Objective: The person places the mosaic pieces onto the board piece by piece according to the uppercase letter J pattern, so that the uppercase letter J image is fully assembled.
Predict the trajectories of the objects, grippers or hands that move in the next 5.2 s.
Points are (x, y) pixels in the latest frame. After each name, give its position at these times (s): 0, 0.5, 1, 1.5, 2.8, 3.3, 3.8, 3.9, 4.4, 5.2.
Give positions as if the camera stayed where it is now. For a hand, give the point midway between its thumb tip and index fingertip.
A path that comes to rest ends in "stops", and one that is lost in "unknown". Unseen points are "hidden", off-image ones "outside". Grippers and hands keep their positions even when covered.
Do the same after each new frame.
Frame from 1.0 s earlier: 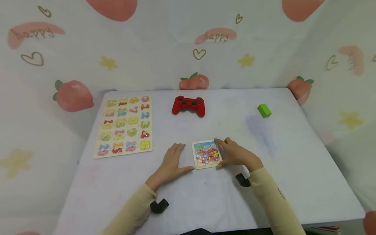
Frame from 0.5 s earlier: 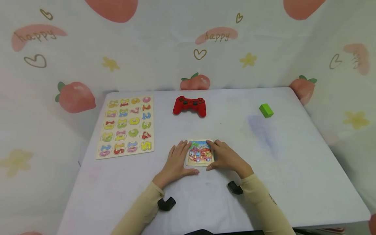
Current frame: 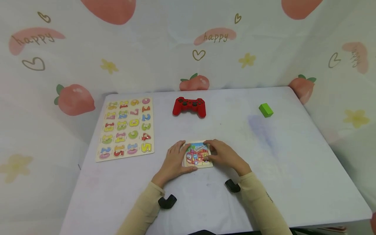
blue sky and ladder puzzle piece: (205, 146) (204, 146) (204, 145) (205, 145) (204, 145) (203, 145) (215, 138) (222, 138) (241, 138) (240, 136)
right hand: (203, 152) (202, 148) (203, 146) (202, 146) (202, 143) (201, 142) (216, 134) (223, 134) (240, 134) (238, 132)

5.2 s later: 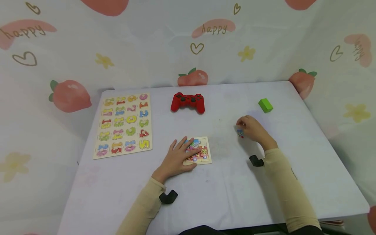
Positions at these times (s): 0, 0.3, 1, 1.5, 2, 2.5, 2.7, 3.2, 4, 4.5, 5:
red puzzle piece with yellow hose: (204, 151) (204, 151) (204, 150) (204, 150) (203, 150) (203, 150) (203, 151) (213, 150) (244, 145) stops
right hand: (237, 128) (217, 143) (205, 151) (204, 148) (205, 146) (205, 147) (205, 147) (215, 146) (246, 142) stops

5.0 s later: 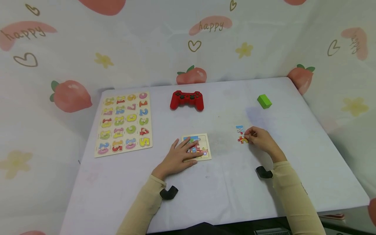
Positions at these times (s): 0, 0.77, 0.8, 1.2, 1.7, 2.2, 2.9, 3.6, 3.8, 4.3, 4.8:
red and yellow wheel puzzle piece: (204, 153) (204, 153) (204, 153) (204, 154) (203, 153) (204, 153) (205, 153) (241, 154) (247, 155) stops
right hand: (245, 137) (211, 151) (210, 152) (205, 153) (205, 154) (205, 151) (207, 150) (243, 152) (250, 152) stops

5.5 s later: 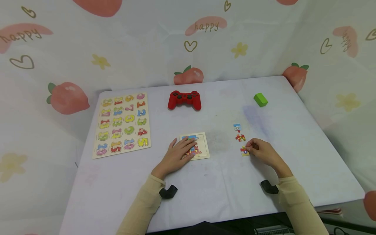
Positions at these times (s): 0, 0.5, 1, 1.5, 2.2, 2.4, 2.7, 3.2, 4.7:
blue puzzle piece with green tab: (193, 137) (193, 137) (193, 137) (193, 138) (193, 138) (192, 138) (192, 138) (192, 138) (224, 127)
right hand: (247, 149) (242, 145) (204, 142) (195, 141) (196, 140) (196, 139) (195, 137) (195, 137) (228, 124)

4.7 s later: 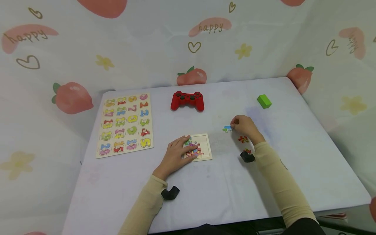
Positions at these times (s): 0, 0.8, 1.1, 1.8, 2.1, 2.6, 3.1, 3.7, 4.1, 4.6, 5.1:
left hand: (195, 152) (195, 152) (195, 152) (194, 151) (193, 150) (189, 150) (188, 151) (188, 151) (188, 151) (187, 153) (184, 145)
right hand: (231, 126) (228, 130) (229, 130) (223, 118) (201, 132) (190, 143) (190, 143) (190, 143) (190, 143) (190, 141) (190, 144)

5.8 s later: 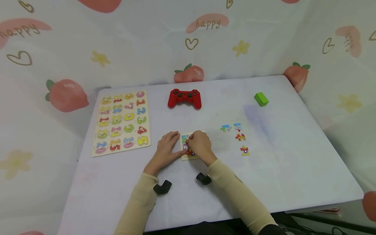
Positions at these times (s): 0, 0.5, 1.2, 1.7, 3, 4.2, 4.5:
green tree puzzle piece: (185, 139) (185, 139) (195, 130) (213, 129) stops
left hand: (181, 143) (181, 143) (181, 143) (181, 143) (181, 143) (189, 148) (189, 148)
right hand: (186, 142) (187, 140) (198, 130) (215, 129) (215, 132) (195, 146) (194, 144)

